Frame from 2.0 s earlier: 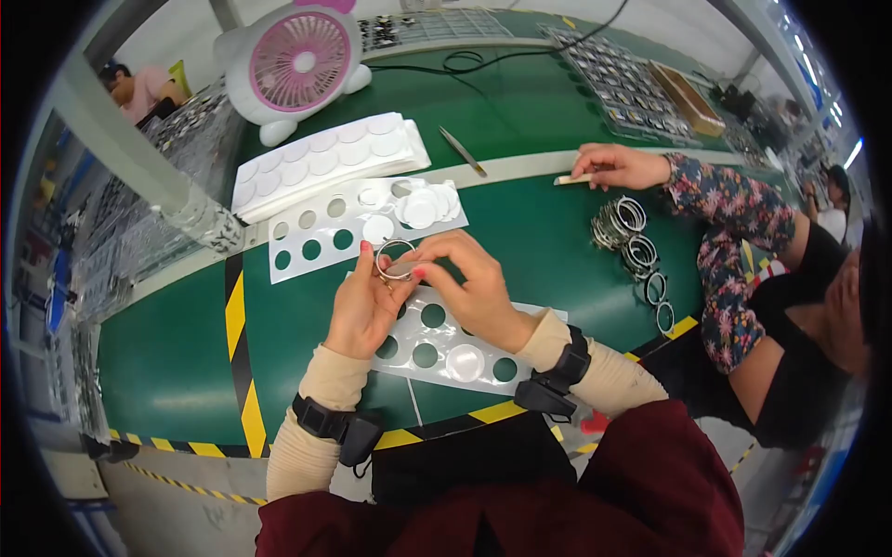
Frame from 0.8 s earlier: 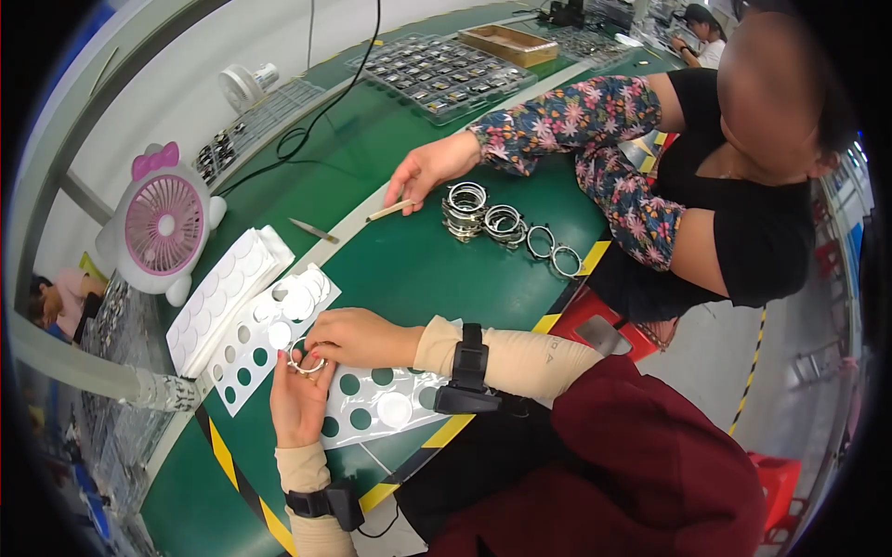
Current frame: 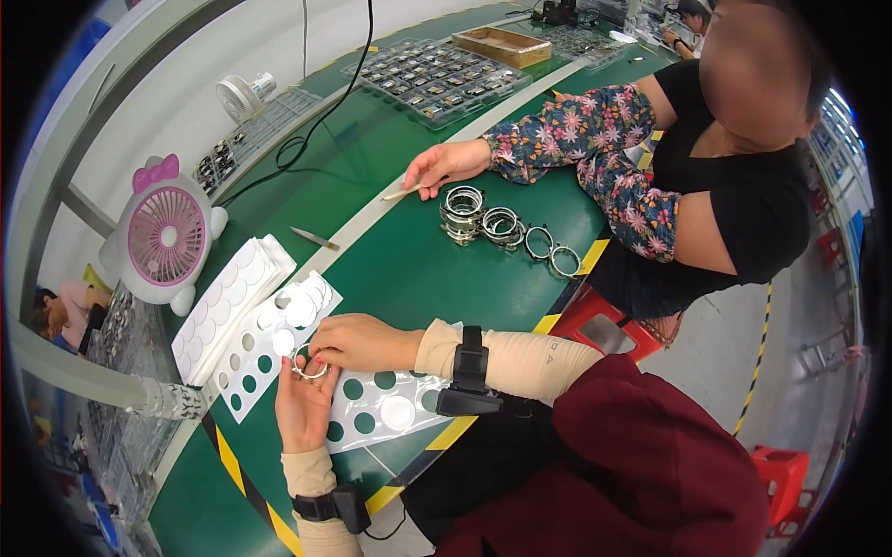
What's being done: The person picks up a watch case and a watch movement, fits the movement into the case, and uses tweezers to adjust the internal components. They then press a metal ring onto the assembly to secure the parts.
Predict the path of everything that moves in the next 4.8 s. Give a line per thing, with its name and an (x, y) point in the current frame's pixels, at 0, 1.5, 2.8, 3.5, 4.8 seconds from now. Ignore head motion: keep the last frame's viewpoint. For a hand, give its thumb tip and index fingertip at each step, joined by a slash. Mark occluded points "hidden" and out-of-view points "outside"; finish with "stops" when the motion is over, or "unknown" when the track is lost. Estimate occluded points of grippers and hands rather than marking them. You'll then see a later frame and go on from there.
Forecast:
silver metal watch case ring: (309, 362) (313, 356) (325, 285) (389, 306) (387, 327)
glossy backing sheet with round holes: (379, 407) (379, 407) (379, 407) (384, 408) (204, 278)
left hand: (284, 359)/(302, 361) (286, 356)/(307, 353) (287, 352)/(305, 346) (402, 457)/(381, 432) (214, 332)/(210, 304)
right hand: (324, 355)/(321, 356) (324, 371)/(320, 354) (310, 291)/(313, 259) (400, 316)/(389, 298) (403, 334)/(395, 302)

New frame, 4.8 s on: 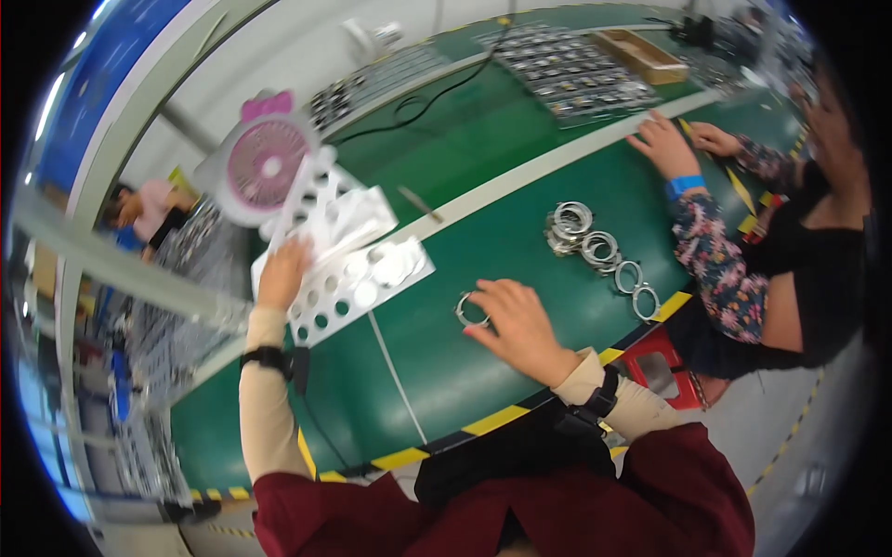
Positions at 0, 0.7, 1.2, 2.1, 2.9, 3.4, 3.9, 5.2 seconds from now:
glossy backing sheet with round holes: (309, 212) (347, 291) (348, 293) (331, 233) (324, 240) stops
clear plastic tray of watch movements: (571, 74) (571, 74) (569, 69) (508, 127) (484, 146) stops
round black watch movement: hidden hidden hidden hidden (439, 203) (439, 203) (440, 208) (394, 310)
left hand: (306, 261)/(309, 236) (343, 269)/(339, 245) (350, 288)/(340, 273) (334, 239)/(332, 222) (379, 278)/(381, 261) (443, 209)/(433, 194) (444, 214)/(432, 199) (384, 311)/(404, 299)
right hand: (485, 321)/(489, 291) (597, 146)/(600, 128) (584, 135)/(583, 128) (492, 211)/(488, 205) (464, 307)/(465, 279) (488, 322)/(486, 289) (494, 311)/(495, 282) (408, 317)/(398, 293)

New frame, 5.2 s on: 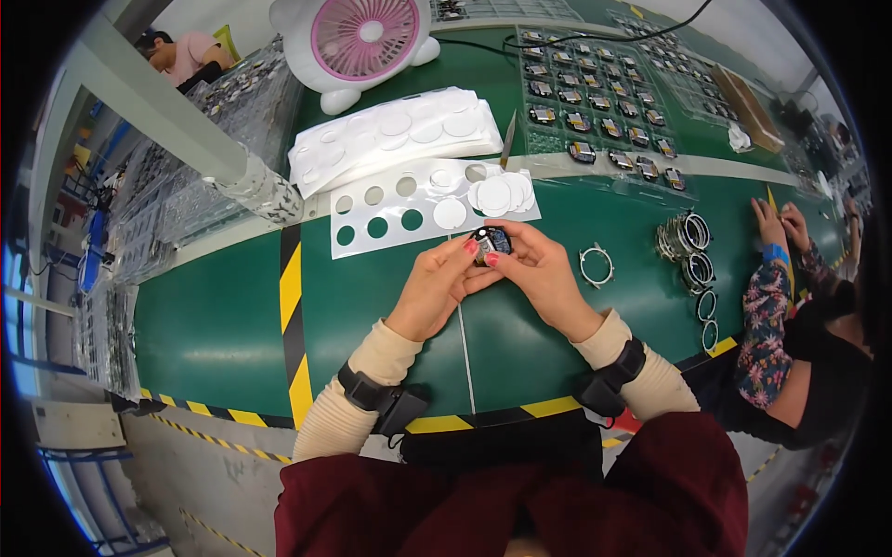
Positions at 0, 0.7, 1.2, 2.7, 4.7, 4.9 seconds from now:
silver metal watch case ring: (596, 265) (599, 266) (474, 240) (415, 215) (490, 265) (490, 265)
round black watch movement: (491, 245) (475, 262) (462, 263) (411, 239) (518, 233) (524, 218)
thin white gasket ring: hidden hidden hidden hidden (485, 375) (461, 372)
left hand: (468, 241)/(492, 234) (463, 239)/(482, 231) (471, 261)/(479, 209) (378, 203)/(430, 198) (473, 300)/(483, 261) (453, 370)/(455, 358)
right hand: (492, 258)/(486, 224) (589, 287)/(602, 268) (486, 264)/(478, 250) (492, 199)/(494, 186) (518, 215)/(488, 228) (541, 196)/(501, 196)

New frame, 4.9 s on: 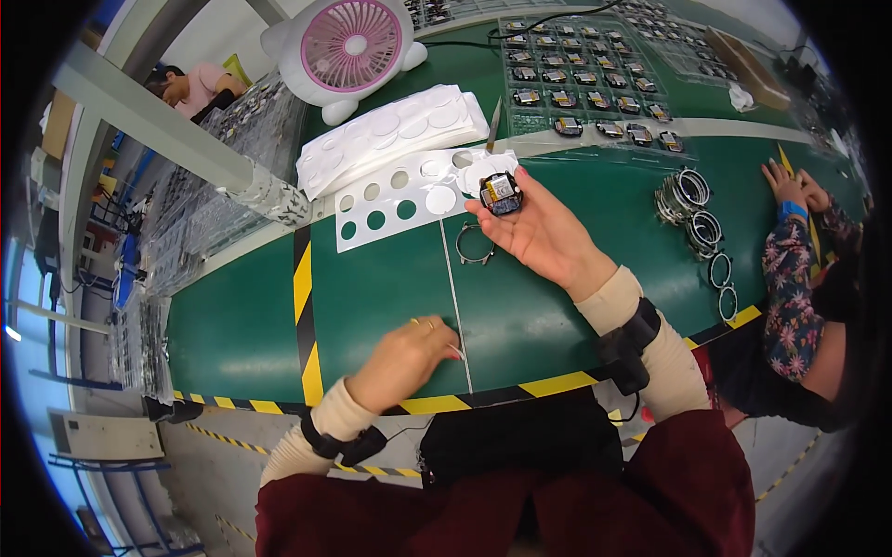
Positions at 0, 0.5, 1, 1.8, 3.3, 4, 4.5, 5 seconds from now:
round black watch movement: (500, 194) (495, 200) (508, 188) (504, 193) (523, 179) (518, 179) (497, 192) (498, 193)
thin white gasket ring: (457, 352) (424, 256) (399, 180) (397, 181) hidden hidden hidden hidden
left hand: (452, 352)/(453, 340) (390, 174)/(390, 166) (385, 185)/(398, 173) (393, 180)/(388, 181) (361, 173)/(355, 149) (492, 204)/(491, 177) (484, 216)/(479, 185) (483, 214)/(480, 190)
right hand: (519, 172)/(484, 179) (515, 177)/(481, 185) (528, 168)/(494, 174) (522, 172)/(491, 179) (548, 163)/(511, 168) (543, 169)/(507, 171) (523, 182)/(496, 179) (521, 188)/(495, 186)

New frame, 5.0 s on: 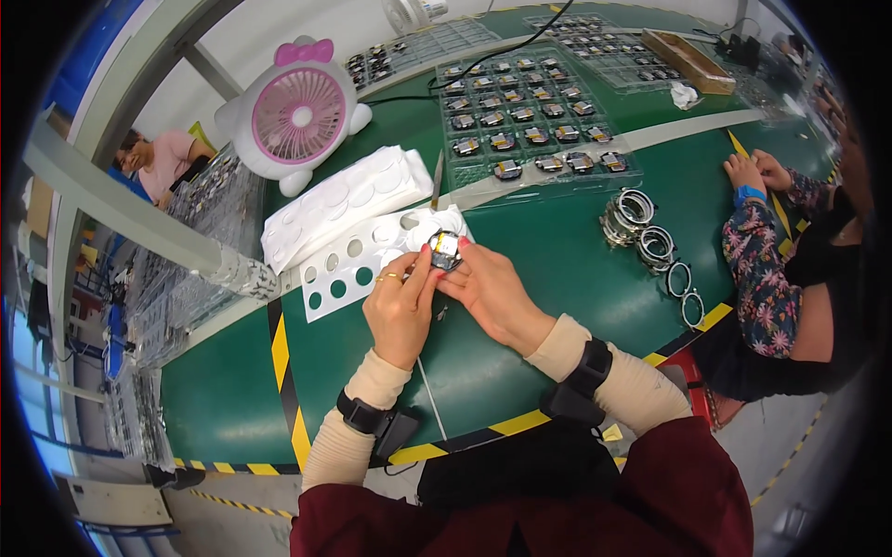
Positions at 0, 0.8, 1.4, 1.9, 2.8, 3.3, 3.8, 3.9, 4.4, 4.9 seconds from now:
silver metal watch case ring: (438, 304) (438, 304) (438, 304) (417, 298) (402, 317) (409, 314) (411, 332) (412, 333) (406, 298) (401, 301)
round black watch movement: (445, 251) (444, 249) (453, 229) (451, 242) (434, 295) (430, 279) (414, 283) (415, 283) (423, 270) (420, 282)
left hand: (433, 272)/(427, 251) (430, 270)/(424, 253) (416, 276)/(405, 259) (409, 288)/(399, 288) (414, 300)/(426, 300) (423, 296)/(429, 295) (407, 294)/(427, 300) (406, 296)/(431, 302) (373, 281)/(411, 267) (400, 304)/(418, 265)
right hand: (465, 242)/(440, 245) (466, 242)/(439, 246) (472, 219)/(442, 226) (473, 220)/(432, 235) (441, 263)/(424, 294) (432, 284)/(421, 277) (427, 290)/(408, 263) (426, 293)/(405, 268) (433, 283)/(420, 250) (431, 301)/(418, 259)

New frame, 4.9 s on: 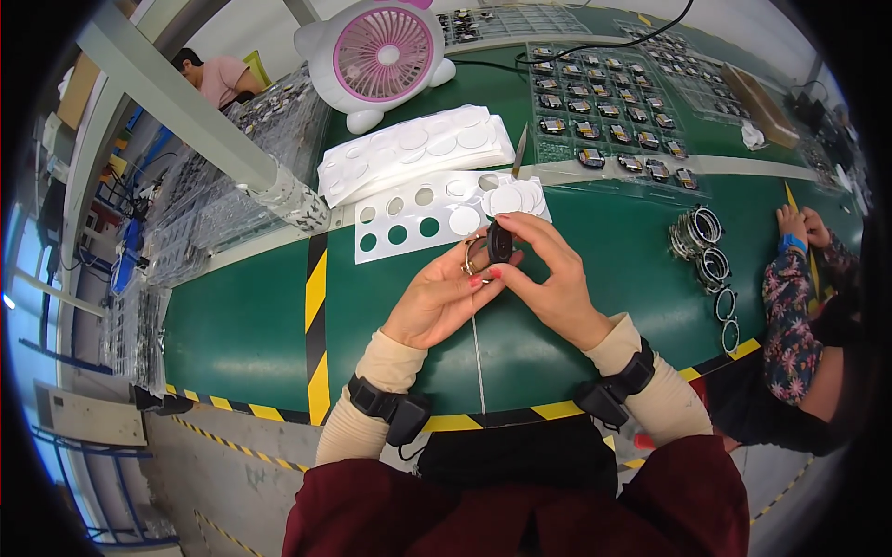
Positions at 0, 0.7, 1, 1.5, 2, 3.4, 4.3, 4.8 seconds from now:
round black watch movement: (499, 244) (492, 253) (500, 244) (490, 255) (494, 258) (494, 272) (494, 273) (484, 259)
left hand: (478, 261)/(497, 226) (464, 267)/(475, 224) (471, 270)/(473, 219) unknown
right hand: (505, 266)/(504, 220) (492, 282)/(503, 239) (498, 275)/(511, 236) (494, 284)/(501, 252) (492, 286)/(505, 251) unknown

